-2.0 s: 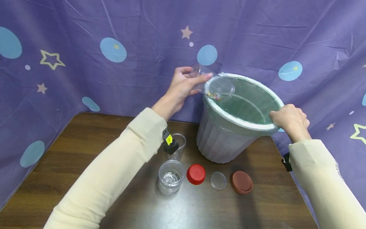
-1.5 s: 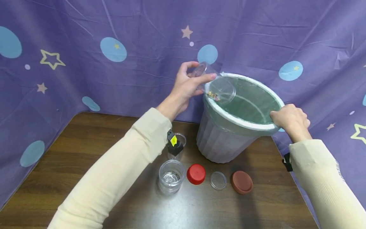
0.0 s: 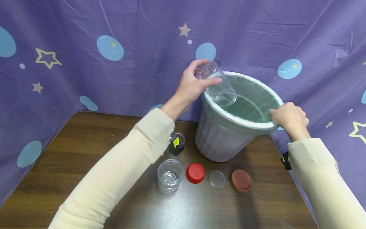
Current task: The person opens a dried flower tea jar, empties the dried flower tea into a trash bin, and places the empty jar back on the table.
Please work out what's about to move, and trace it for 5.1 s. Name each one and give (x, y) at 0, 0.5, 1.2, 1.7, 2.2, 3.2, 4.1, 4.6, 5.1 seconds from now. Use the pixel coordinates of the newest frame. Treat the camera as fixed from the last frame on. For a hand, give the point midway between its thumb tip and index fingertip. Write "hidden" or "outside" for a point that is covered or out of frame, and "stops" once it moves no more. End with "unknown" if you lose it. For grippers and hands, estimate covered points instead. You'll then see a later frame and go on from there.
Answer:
clear plastic tea jar: (216, 84) (218, 86) (216, 84) (214, 85) (210, 85) (204, 92) (199, 92) (188, 91) (175, 95)
left hand: (211, 70) (212, 72) (209, 71) (205, 72) (198, 76) (203, 86) (201, 86) (189, 83) (173, 86)

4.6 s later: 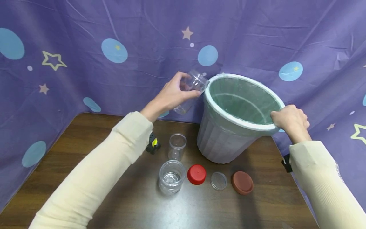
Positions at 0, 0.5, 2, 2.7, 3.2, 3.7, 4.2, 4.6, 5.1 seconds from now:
clear plastic tea jar: (190, 93) (177, 97) (152, 120) (148, 128) (147, 135) (148, 138) (149, 140) (149, 144) (150, 147)
left hand: (191, 85) (175, 88) (147, 112) (142, 121) (142, 128) (143, 132) (144, 134) (146, 138) (148, 142)

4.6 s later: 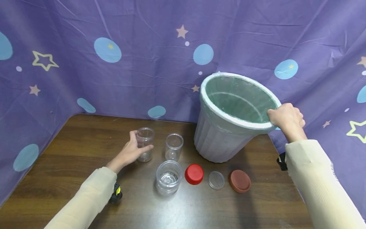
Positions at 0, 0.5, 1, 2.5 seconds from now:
left hand: (142, 139) (144, 143) (142, 147) unknown

